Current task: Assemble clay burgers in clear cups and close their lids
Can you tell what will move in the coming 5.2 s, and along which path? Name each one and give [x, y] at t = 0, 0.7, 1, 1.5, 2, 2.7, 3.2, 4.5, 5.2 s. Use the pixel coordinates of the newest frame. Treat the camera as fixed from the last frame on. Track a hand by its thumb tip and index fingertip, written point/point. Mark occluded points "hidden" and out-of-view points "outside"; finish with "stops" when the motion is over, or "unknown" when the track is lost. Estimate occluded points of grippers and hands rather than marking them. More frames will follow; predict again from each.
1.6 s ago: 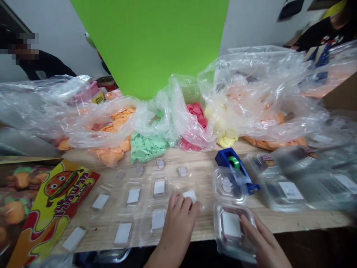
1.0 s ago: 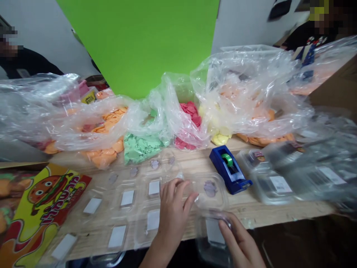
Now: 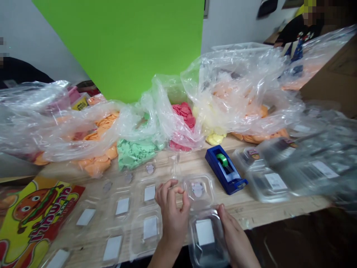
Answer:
clear plastic clamshell cup: [85, 217] [85, 217] [85, 217] [85, 217] [85, 217] [85, 217] [85, 217] [76, 220] [59, 228]
clear plastic clamshell cup: [122, 206] [122, 206] [122, 206] [122, 206] [122, 206] [122, 206] [122, 206] [122, 206] [103, 213]
clear plastic clamshell cup: [175, 189] [178, 181] [191, 193] [146, 201] stops
clear plastic clamshell cup: [205, 232] [182, 230] [187, 241] [180, 221] [180, 221] [180, 221] hidden [176, 236] [152, 242]
clear plastic clamshell cup: hidden [253, 254] [243, 246] [219, 228] [221, 222] [175, 224] stops
clear plastic clamshell cup: hidden hidden hidden hidden [278, 181] [233, 189] [204, 184] [197, 184] [181, 189]
left hand: [181, 193]/[184, 195] [181, 195]/[190, 193] [199, 220]/[205, 211] [187, 195]/[190, 185] [205, 206]/[206, 200] [210, 199]/[212, 182] [191, 199]/[201, 194] [85, 226]/[85, 218] [86, 207]/[76, 202]
right hand: [220, 205]/[210, 207] [246, 223]/[244, 226] [238, 215]/[235, 220] [226, 218]/[218, 214] [250, 194]/[252, 185] [253, 191]/[233, 184] [215, 189]/[213, 178] [182, 216]/[183, 206] [162, 218]/[163, 213]

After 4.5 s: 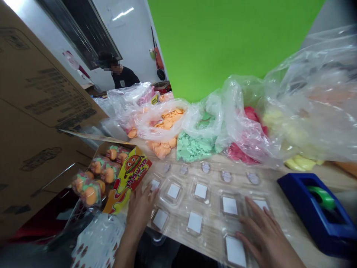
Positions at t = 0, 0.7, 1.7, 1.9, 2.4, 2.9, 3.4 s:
clear plastic clamshell cup: [155, 185] [147, 185] [154, 186] stops
clear plastic clamshell cup: [173, 191] [165, 187] [175, 183] [178, 181] stops
clear plastic clamshell cup: [235, 251] [206, 239] [203, 232] stops
clear plastic clamshell cup: [261, 206] [237, 201] [230, 198] stops
clear plastic clamshell cup: hidden hidden outside outside outside [297, 254] hidden
clear plastic clamshell cup: hidden hidden hidden hidden outside outside [306, 220]
left hand: [154, 191]/[154, 185] [156, 177]/[149, 170] unknown
right hand: [239, 233]/[240, 222] [214, 221]/[215, 216] outside outside outside/[338, 261] outside [318, 223]/[293, 204]

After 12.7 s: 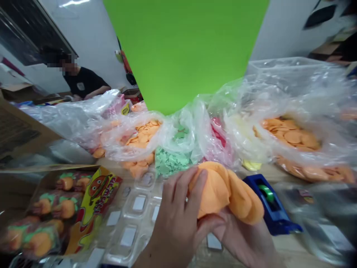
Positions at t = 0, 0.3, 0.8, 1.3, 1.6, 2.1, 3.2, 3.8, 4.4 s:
handful of orange clay discs: [226, 192] [211, 195] [274, 201] [268, 206] [254, 205] [238, 201] [239, 212] [244, 200] [238, 203]
orange clay disc: hidden [193, 196] [197, 208] [217, 234] [219, 233] [216, 239] stops
orange clay disc: hidden hidden hidden hidden hidden hidden [203, 190] [210, 205] [210, 205]
orange clay disc: hidden hidden hidden hidden hidden hidden [253, 267] [237, 253] [187, 198]
left hand: [218, 215]/[206, 176] [190, 206]/[192, 195] [197, 205]/[199, 203] [213, 231]/[218, 224] [219, 234]/[219, 224] [207, 207]/[213, 213] [204, 188]/[203, 183] [238, 259]/[229, 231] [188, 211]/[191, 211]
right hand: [236, 182]/[216, 176] [219, 180]/[196, 180] [278, 189]/[254, 180] [276, 194]/[253, 186] [261, 194]/[247, 187] [249, 189]/[233, 185] [243, 198]/[231, 199] [248, 191]/[239, 189] [241, 192]/[233, 190]

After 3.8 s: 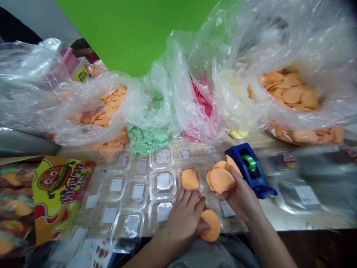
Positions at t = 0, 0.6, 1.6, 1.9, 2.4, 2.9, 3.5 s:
handful of orange clay discs: [223, 176] [216, 178] [201, 197] [197, 194] [254, 197] [259, 200] [293, 200]
orange clay disc: [210, 226] [161, 180] [164, 186] stops
orange clay disc: hidden hidden hidden hidden [214, 167] [220, 175] [220, 175]
orange clay disc: hidden hidden hidden hidden hidden [243, 202] [232, 207]
left hand: [211, 227]/[205, 203] [163, 192]/[166, 191] [159, 235]/[167, 230] [173, 223]/[175, 209] [213, 175]/[215, 172] [238, 197]/[239, 187] [241, 224]/[243, 214]
right hand: [228, 166]/[219, 165] [221, 168]/[213, 166] [204, 185]/[196, 188] [207, 183]/[196, 182] [257, 195]/[253, 184] [270, 203]/[259, 189] [297, 205]/[286, 194]

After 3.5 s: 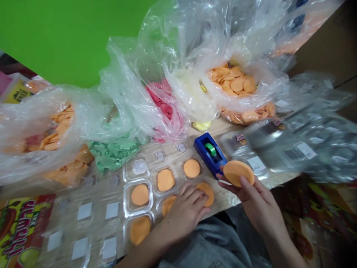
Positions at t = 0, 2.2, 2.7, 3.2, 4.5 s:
orange clay disc: [238, 173] hidden [110, 211] stops
handful of orange clay discs: hidden [235, 80] [238, 76] [243, 69] [152, 199]
right hand: [241, 177]/[234, 170] [251, 61]/[242, 65] unknown

